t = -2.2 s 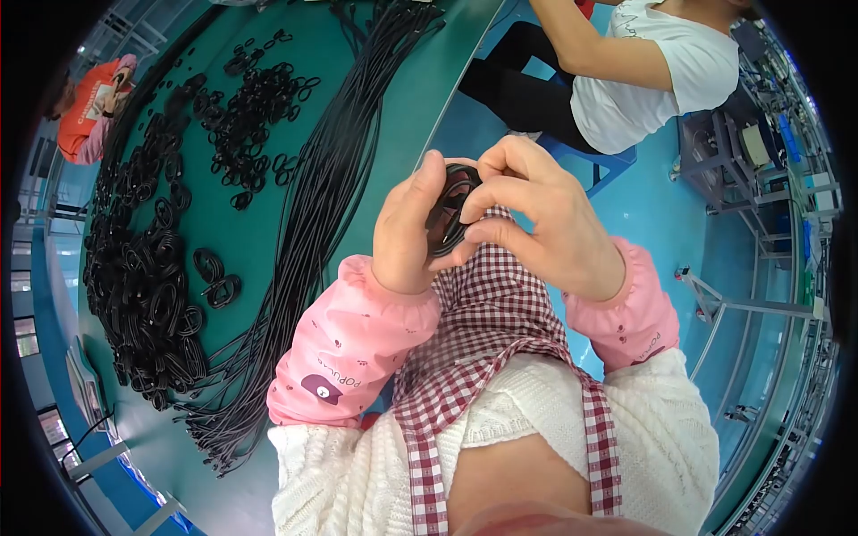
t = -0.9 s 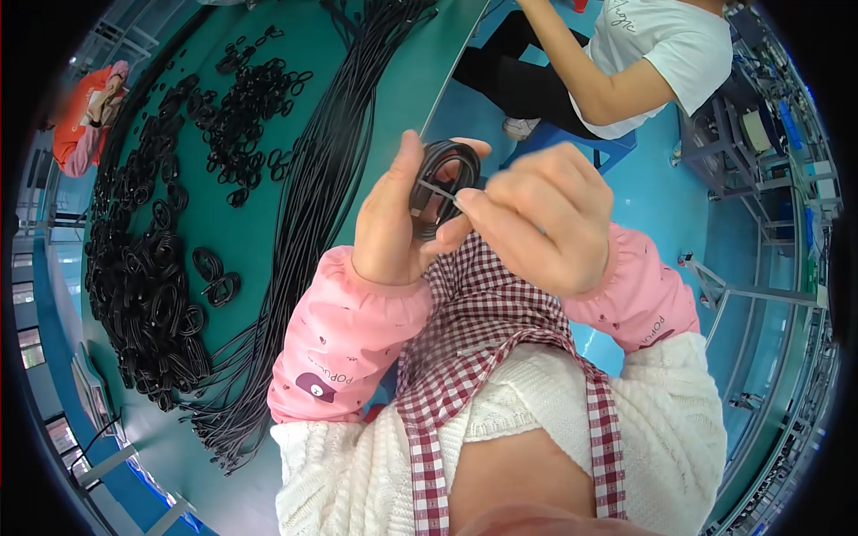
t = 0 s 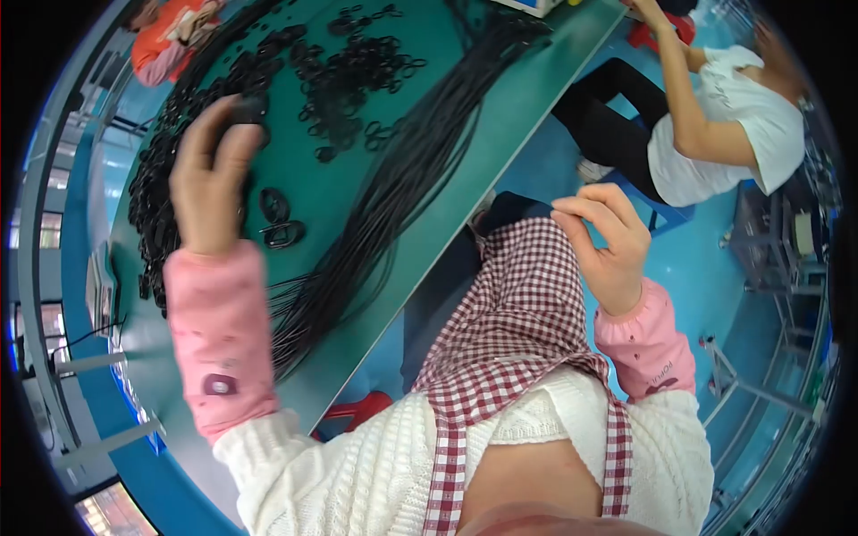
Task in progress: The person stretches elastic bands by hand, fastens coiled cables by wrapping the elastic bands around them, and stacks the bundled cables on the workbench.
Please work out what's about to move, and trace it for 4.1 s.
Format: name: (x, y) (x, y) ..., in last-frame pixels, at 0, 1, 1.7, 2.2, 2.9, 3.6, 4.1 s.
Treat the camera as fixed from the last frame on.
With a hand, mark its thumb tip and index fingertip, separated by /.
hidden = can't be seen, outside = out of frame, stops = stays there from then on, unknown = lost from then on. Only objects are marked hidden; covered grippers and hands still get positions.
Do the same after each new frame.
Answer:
black elastic band: hidden hidden (354, 120) (343, 132) (588, 256) (613, 207) (628, 231)
coiled black cable: hidden hidden hidden (620, 82) (620, 82) (620, 82) (624, 219)
left hand: (248, 125)/(237, 99) (298, 124)/(295, 120) (349, 125)/(348, 120) (337, 132)/(347, 132) (563, 277)/(562, 277) (589, 195)/(590, 203) (596, 181)/(601, 174)
right hand: (560, 216)/(566, 205) (530, 208)/(531, 199) (477, 201)/(477, 192) (346, 142)/(343, 125) (620, 232)/(621, 218) (643, 231)/(640, 206) (646, 212)/(648, 195)

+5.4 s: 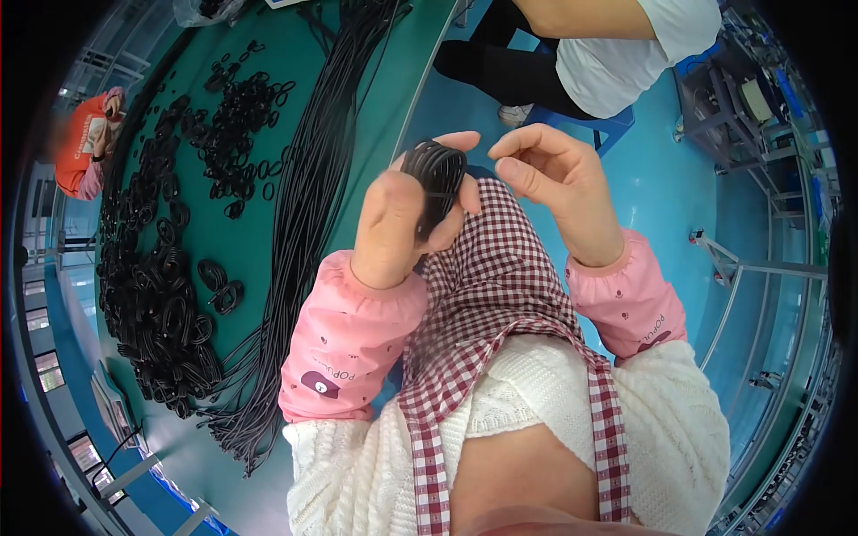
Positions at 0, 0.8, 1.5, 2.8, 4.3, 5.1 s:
black elastic band: (434, 189) (460, 187) (443, 199) (431, 192) hidden hidden
coiled black cable: (434, 184) (455, 181) (441, 195) (428, 184) (112, 314) hidden
left hand: (415, 178)/(470, 142) (485, 209)/(467, 144) (423, 146)/(467, 149) (393, 142)/(435, 137) (100, 309)/(97, 310) (191, 221)/(185, 205)
right hand: (504, 168)/(498, 154) (475, 196)/(488, 173) (453, 211)/(465, 194) (447, 202)/(457, 189) (396, 180)/(398, 178) (259, 188)/(255, 183)

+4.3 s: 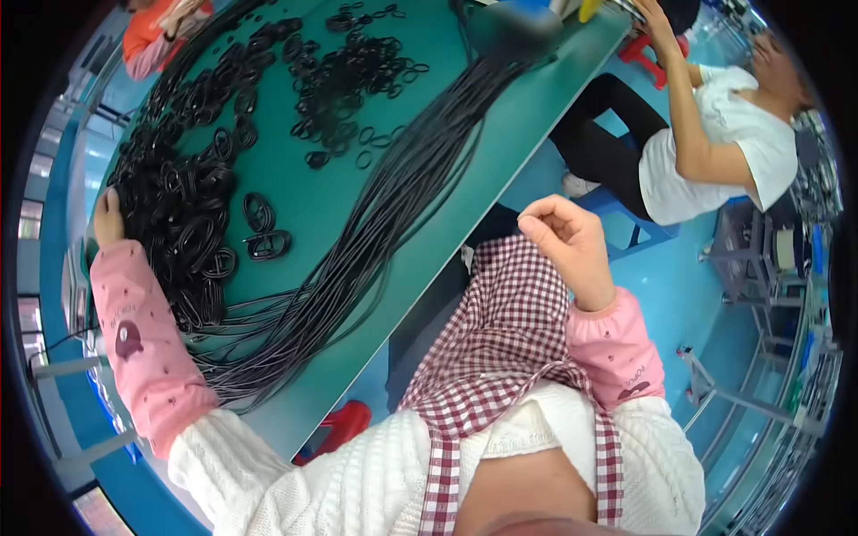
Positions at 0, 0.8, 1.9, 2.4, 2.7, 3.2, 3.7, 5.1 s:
black elastic band: hidden (341, 143) (587, 293) (682, 309) (665, 308) (612, 254) (598, 244) hidden
coiled black cable: hidden hidden hidden (769, 137) (769, 137) (769, 137) (603, 238) (600, 277)
left hand: (112, 189)/(107, 189) (283, 152)/(284, 132) (561, 256)/(574, 261) (661, 315)/(656, 312) (667, 297)/(656, 304) (569, 242)/(570, 252) (597, 216)/(589, 210) (575, 292)/(572, 227)
right hand: (522, 224)/(522, 223) (358, 154)/(356, 148) (613, 328)/(616, 311) (698, 324)/(692, 319) (662, 326)/(667, 319) (643, 285)/(642, 270) (628, 241)/(629, 223) (582, 276)/(577, 246)

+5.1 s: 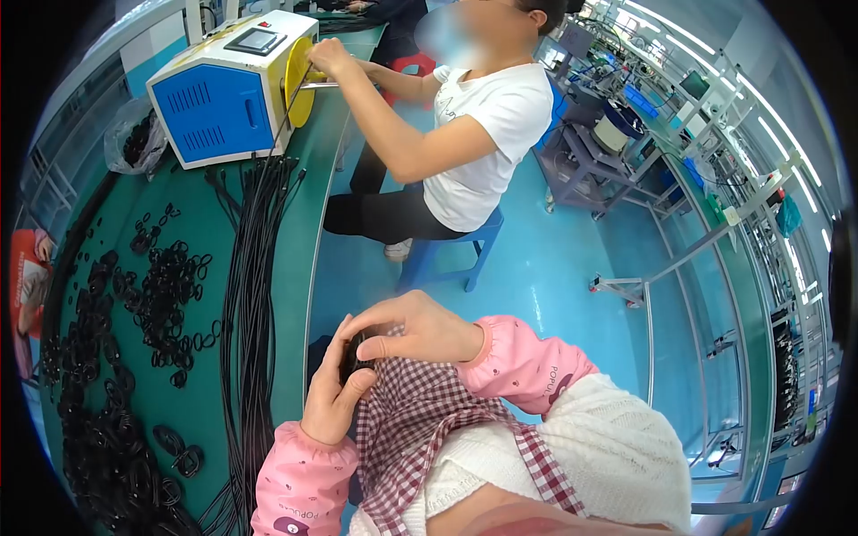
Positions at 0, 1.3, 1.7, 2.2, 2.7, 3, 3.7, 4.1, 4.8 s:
coiled black cable: (357, 355) (349, 370) (339, 372) hidden hidden hidden hidden hidden hidden
black elastic band: hidden hidden hidden hidden hidden hidden hidden (217, 315) (339, 315)
left hand: (374, 367)/(351, 318) (365, 383)/(345, 342) (353, 380)/(343, 341) unknown
right hand: (363, 356)/(349, 336) (361, 363)/(355, 348) (358, 362)/(347, 345) (351, 361)/(334, 347) (336, 371)/(321, 357) (359, 361)/(347, 347) (354, 364)/(340, 351) (354, 365)/(342, 352) (341, 329)/(337, 314)

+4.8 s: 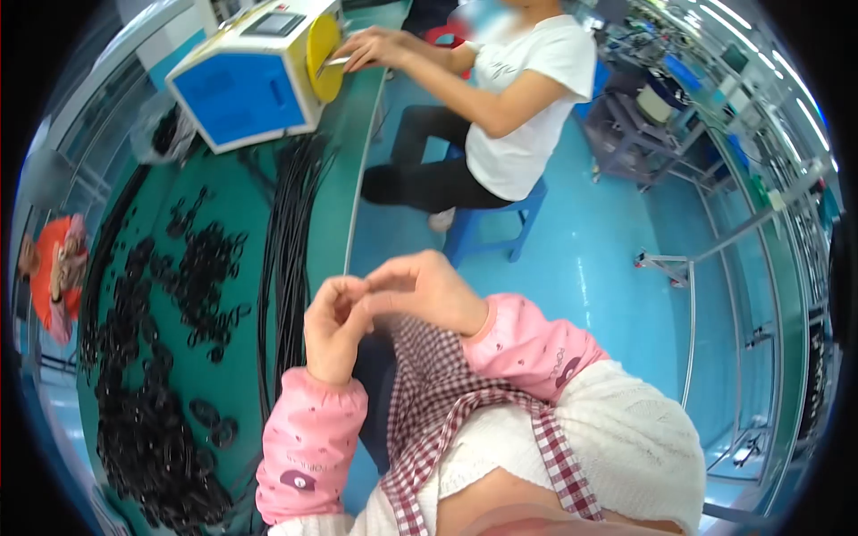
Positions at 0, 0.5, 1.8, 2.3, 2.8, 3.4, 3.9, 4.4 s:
black elastic band: (370, 291) (409, 301) (412, 329) (406, 307) (395, 321) (400, 307) (418, 261) (423, 243)
coiled black cable: hidden hidden hidden hidden (417, 94) (417, 94) (417, 94) (425, 241)
left hand: (372, 301)/(366, 289) (394, 302)/(392, 289) (357, 299)/(374, 319) (365, 302)/(382, 322) (364, 300)/(383, 320) (376, 302)/(388, 321) (387, 261)/(402, 271) (409, 229)/(410, 241)
right hand: (372, 305)/(369, 289) (419, 311)/(407, 293) (423, 327)/(412, 329) (425, 315)/(413, 319) (417, 346)/(395, 344) (421, 317)/(409, 318) (462, 271)/(438, 255) (452, 240)/(436, 223)

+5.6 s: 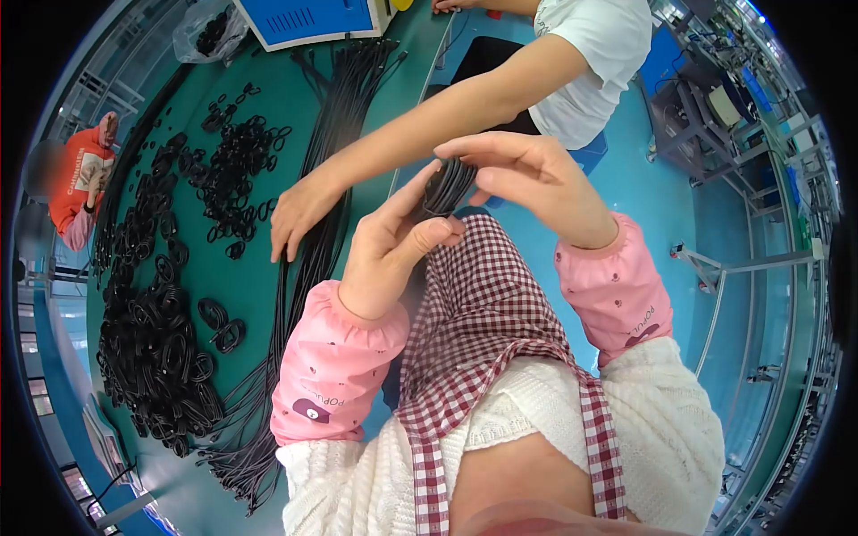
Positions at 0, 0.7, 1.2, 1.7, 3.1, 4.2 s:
black elastic band: hidden hidden hidden (448, 190) (441, 235) (452, 210)
coiled black cable: (448, 186) (463, 188) (449, 185) (448, 191) (458, 238) (452, 211)
left hand: (447, 226)/(439, 171) (449, 216)/(446, 176) (439, 204)/(436, 172) (455, 223)/(438, 171) (424, 227)/(429, 213) (478, 246)/(441, 164)
right hand: (472, 181)/(448, 152) (465, 190)/(458, 180) (457, 193)/(450, 160) (475, 202)/(458, 165) (464, 220)/(450, 203) (473, 204)/(461, 178)

